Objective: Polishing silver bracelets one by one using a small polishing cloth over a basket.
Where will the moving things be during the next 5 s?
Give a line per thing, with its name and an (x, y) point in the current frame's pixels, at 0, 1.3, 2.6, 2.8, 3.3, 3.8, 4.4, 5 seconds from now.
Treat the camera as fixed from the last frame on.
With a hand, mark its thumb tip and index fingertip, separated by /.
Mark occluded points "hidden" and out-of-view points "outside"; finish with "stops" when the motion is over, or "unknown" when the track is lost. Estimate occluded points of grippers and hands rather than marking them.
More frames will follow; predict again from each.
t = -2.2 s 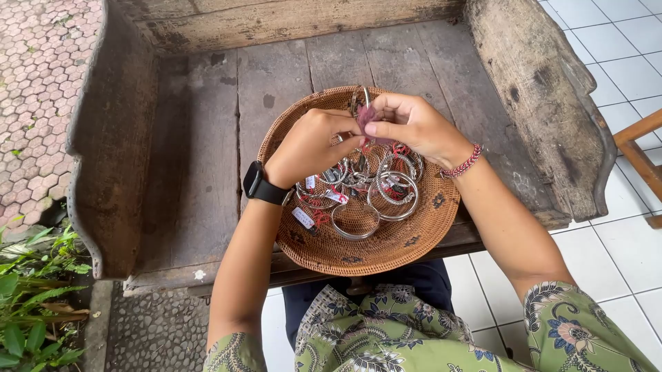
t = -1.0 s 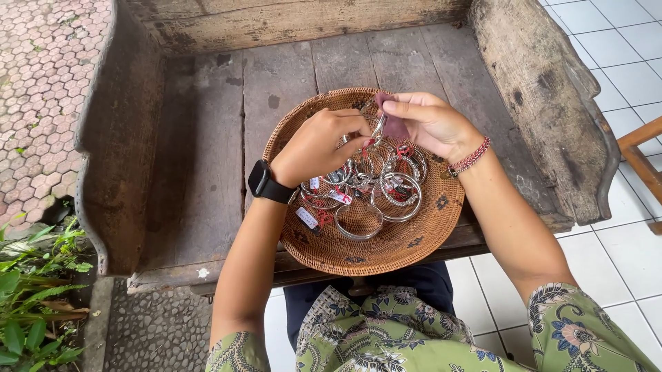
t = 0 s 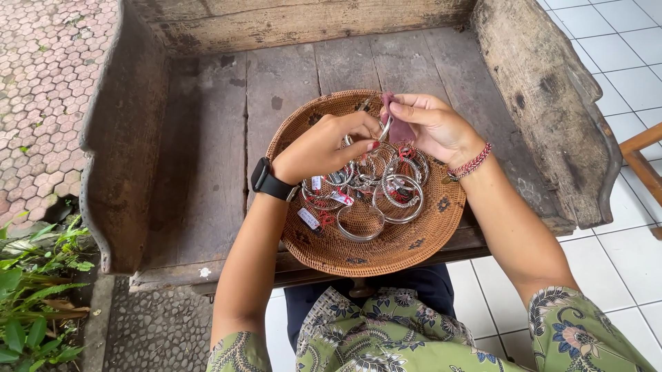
maroon polishing cloth: (397, 121) (392, 111) (396, 135) (399, 140) (398, 146) (379, 153) (389, 148) (377, 158)
silver bangle bracelet: (383, 128) (374, 148) (374, 131) (377, 136) (376, 140) (367, 148) (370, 146) (364, 157)
left hand: (373, 142)/(381, 139) (362, 129)/(358, 154) (360, 121)/(360, 145) (363, 131)/(362, 152) (363, 134)/(363, 157) (368, 144)/(364, 164) (360, 144)/(359, 166) (366, 153)/(368, 169)
right hand: (391, 104)/(383, 109) (395, 104)/(381, 102) (398, 125)/(394, 144) (397, 127)/(394, 147) (394, 131)/(393, 148) (376, 143)/(374, 156) (388, 137)/(388, 153) (376, 150)/(377, 162)

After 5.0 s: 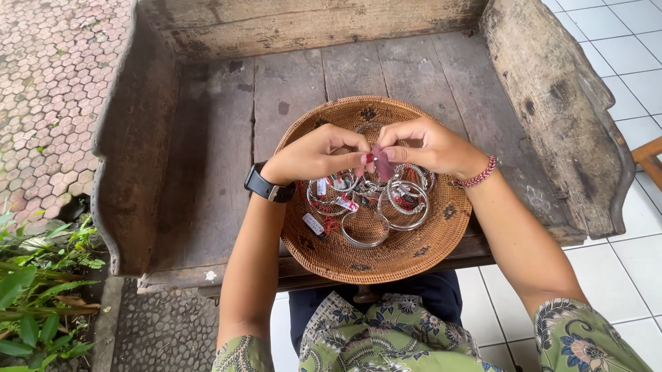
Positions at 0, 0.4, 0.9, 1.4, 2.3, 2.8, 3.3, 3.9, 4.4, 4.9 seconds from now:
maroon polishing cloth: (382, 162) (381, 163) (381, 165) (380, 166) (379, 165) (383, 160) (388, 162) (399, 165) stops
silver bangle bracelet: (368, 161) (367, 162) (368, 164) (366, 165) (366, 164) (370, 156) (379, 157) (381, 151) stops
left hand: (370, 158)/(372, 174) (370, 159)/(370, 174) (370, 162)/(370, 175) (370, 164)/(370, 176) (366, 162)/(366, 176) (365, 154)/(367, 165) (382, 154)/(376, 165) (375, 150)/(368, 162) (373, 148)/(373, 156) (371, 147)/(365, 159)
right hand: (381, 155)/(381, 167) (380, 155)/(381, 166) (379, 157)/(380, 168) (379, 158)/(379, 168) (376, 153)/(375, 165) (379, 154)/(377, 162) (385, 154)/(382, 164) (398, 153)/(392, 166) stops

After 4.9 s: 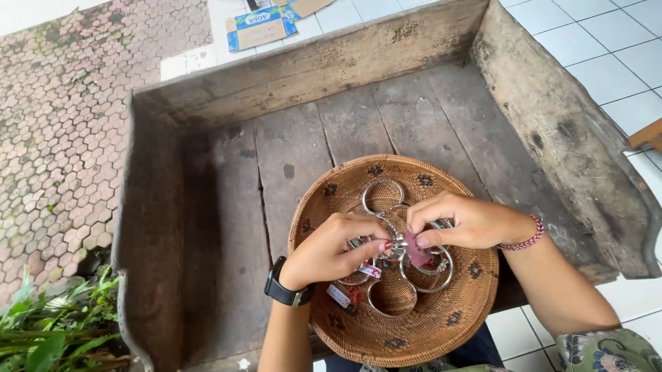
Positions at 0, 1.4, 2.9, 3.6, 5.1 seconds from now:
maroon polishing cloth: (416, 248) (399, 247) (431, 250) (434, 253) (429, 259)
silver bangle bracelet: (398, 246) (389, 252) (403, 258) (401, 259) (403, 267)
left hand: (390, 243)/(385, 256) (391, 252)/(394, 259) (383, 266)/(394, 274) (377, 268)/(389, 273) (386, 273)/(396, 280)
right hand: (414, 240)/(415, 250) (402, 244)/(393, 245) (428, 241)/(428, 250) (428, 245)/(428, 252) (423, 253)/(428, 261)

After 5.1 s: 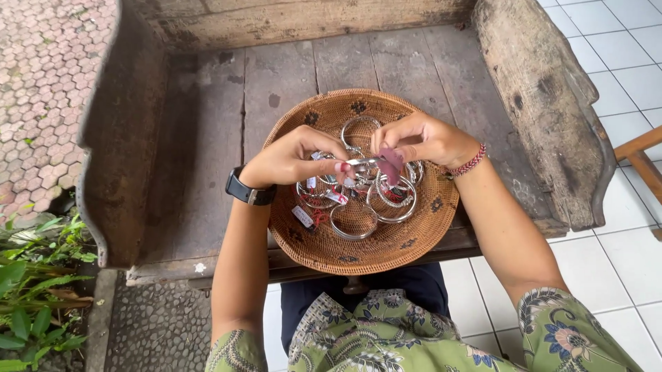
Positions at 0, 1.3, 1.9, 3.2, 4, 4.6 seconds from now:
maroon polishing cloth: (390, 164) (371, 167) (367, 175) (366, 167) (369, 166) (379, 152)
right hand: (385, 156)/(388, 168) (372, 163)/(370, 170) (366, 168)/(362, 177) (367, 159)/(365, 167) (368, 157)/(363, 164) (377, 145)/(373, 157)

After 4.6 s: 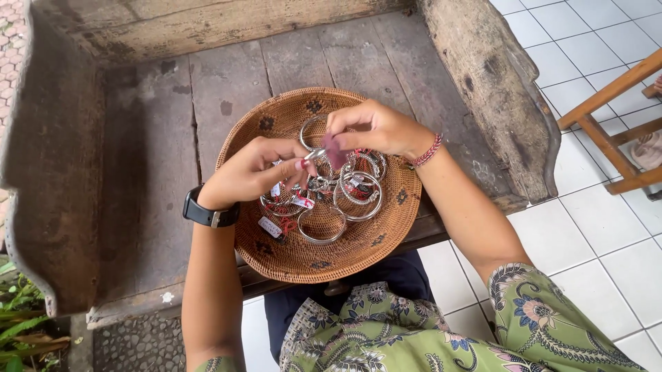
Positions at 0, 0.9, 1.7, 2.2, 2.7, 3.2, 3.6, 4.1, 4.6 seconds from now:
maroon polishing cloth: (334, 152) (340, 109) (319, 111) (325, 104) (317, 111) (321, 148) (329, 148) stops
silver bangle bracelet: (316, 157) (301, 105) (316, 138) (313, 130) (311, 137) (310, 153) (311, 151) stops
left hand: (307, 165)/(313, 180) (288, 124)/(306, 131) (316, 161)/(295, 196) (292, 135)/(301, 157) (294, 138)/(302, 153) (303, 155)/(305, 165) (305, 157)/(310, 168) (301, 153)/(305, 163) (301, 152)/(305, 163)
right hand: (331, 145)/(329, 157) (344, 99)/(338, 119) (322, 120)/(323, 126) (328, 108)/(332, 116) (323, 114)/(327, 116) (318, 154)/(318, 154) (322, 143)/(325, 152) (326, 137)/(329, 145) (322, 145)/(324, 151)

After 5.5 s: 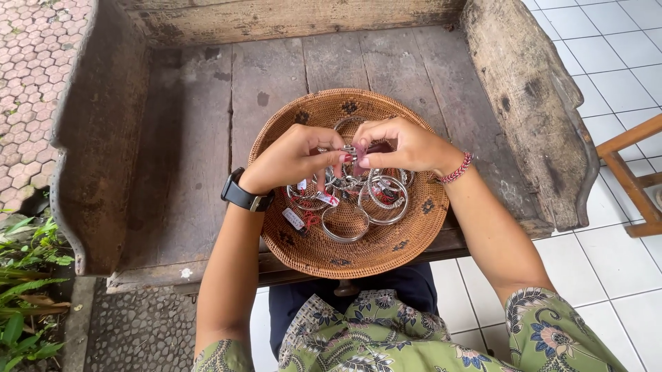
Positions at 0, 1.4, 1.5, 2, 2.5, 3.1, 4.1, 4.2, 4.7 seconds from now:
maroon polishing cloth: (360, 157) (362, 157) (359, 158) (363, 155) (371, 150) (363, 153) (360, 160) (364, 160) (386, 159)
right hand: (358, 163)/(358, 165) (361, 162)/(364, 165) (358, 165)/(360, 167) (361, 161)/(361, 165) (364, 158)/(364, 164) (357, 163)/(358, 163) (357, 165)/(359, 170) (360, 164)/(365, 169) (384, 162)/(384, 172)

